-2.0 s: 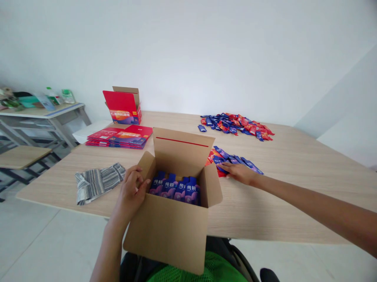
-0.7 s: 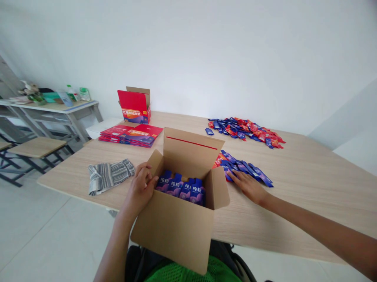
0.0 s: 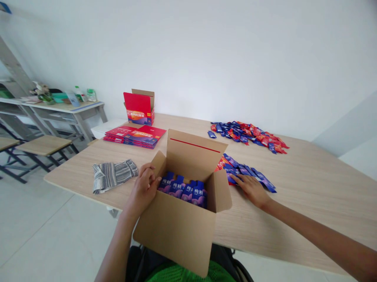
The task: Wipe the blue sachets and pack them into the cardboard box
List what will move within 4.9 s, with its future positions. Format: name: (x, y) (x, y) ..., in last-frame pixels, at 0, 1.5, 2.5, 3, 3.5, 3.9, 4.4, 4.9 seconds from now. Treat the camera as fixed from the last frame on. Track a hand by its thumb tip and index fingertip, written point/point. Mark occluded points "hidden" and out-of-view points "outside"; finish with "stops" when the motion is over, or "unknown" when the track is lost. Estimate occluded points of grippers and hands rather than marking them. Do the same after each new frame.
bunch of blue sachets: (234, 178) hidden (167, 185) (184, 184) (176, 184) (173, 184) (168, 182) hidden

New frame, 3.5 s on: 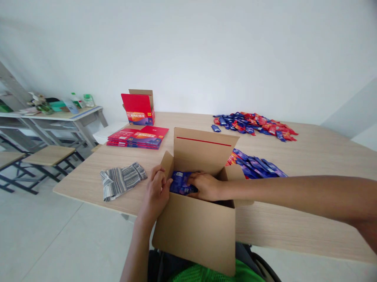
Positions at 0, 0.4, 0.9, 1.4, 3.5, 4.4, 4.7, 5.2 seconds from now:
bunch of blue sachets: (186, 184) (183, 185) (178, 182) hidden (180, 180) (185, 181) stops
bunch of blue sachets: hidden hidden hidden hidden hidden (249, 168) (245, 166) (253, 159)
right hand: (188, 197)/(188, 189) (185, 197)/(185, 185) (171, 195)/(170, 184) unknown

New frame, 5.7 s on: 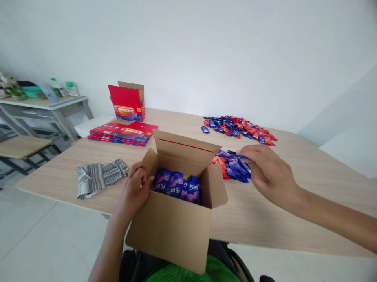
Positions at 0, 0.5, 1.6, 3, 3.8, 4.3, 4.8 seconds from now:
bunch of blue sachets: (240, 157) (202, 169) (184, 175) (192, 177) (188, 179) (184, 180) hidden
right hand: (250, 162)/(235, 155) (208, 158)/(196, 152) (197, 171)/(187, 172) (195, 174)/(196, 173) (186, 170)/(182, 165) (174, 183)/(183, 182) unknown

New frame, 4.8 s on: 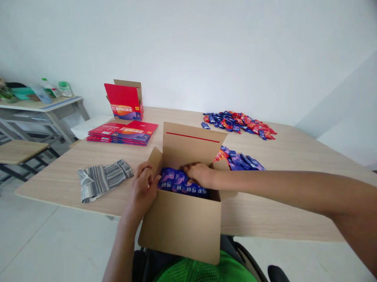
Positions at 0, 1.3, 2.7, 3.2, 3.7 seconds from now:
bunch of blue sachets: hidden (269, 164) (255, 164) (250, 163) (252, 163)

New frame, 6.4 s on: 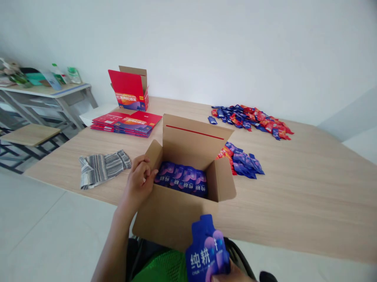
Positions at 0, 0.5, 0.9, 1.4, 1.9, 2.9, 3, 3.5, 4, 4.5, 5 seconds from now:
bunch of blue sachets: (207, 252) (193, 177) (171, 169) (174, 172) (170, 167) (165, 174) (166, 175) (178, 170) (171, 175) (180, 174) (183, 174)
right hand: outside/(198, 277) (180, 174)/(186, 170) (160, 173)/(165, 172) (171, 183)/(173, 180) (172, 172)/(167, 165) (167, 184)/(161, 177) (168, 186)/(161, 181) (181, 174)/(173, 168) (169, 180)/(163, 177) (176, 177)/(172, 171) (176, 180)/(177, 175)

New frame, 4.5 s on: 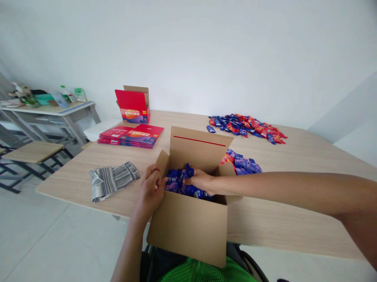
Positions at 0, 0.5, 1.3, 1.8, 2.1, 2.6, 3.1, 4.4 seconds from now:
bunch of blue sachets: (188, 180) (191, 181) (191, 186) (197, 185) (200, 185) (194, 186) (193, 182) (191, 183)
right hand: (184, 184)/(180, 178) (185, 186)/(185, 182) (192, 192)/(189, 190) unknown

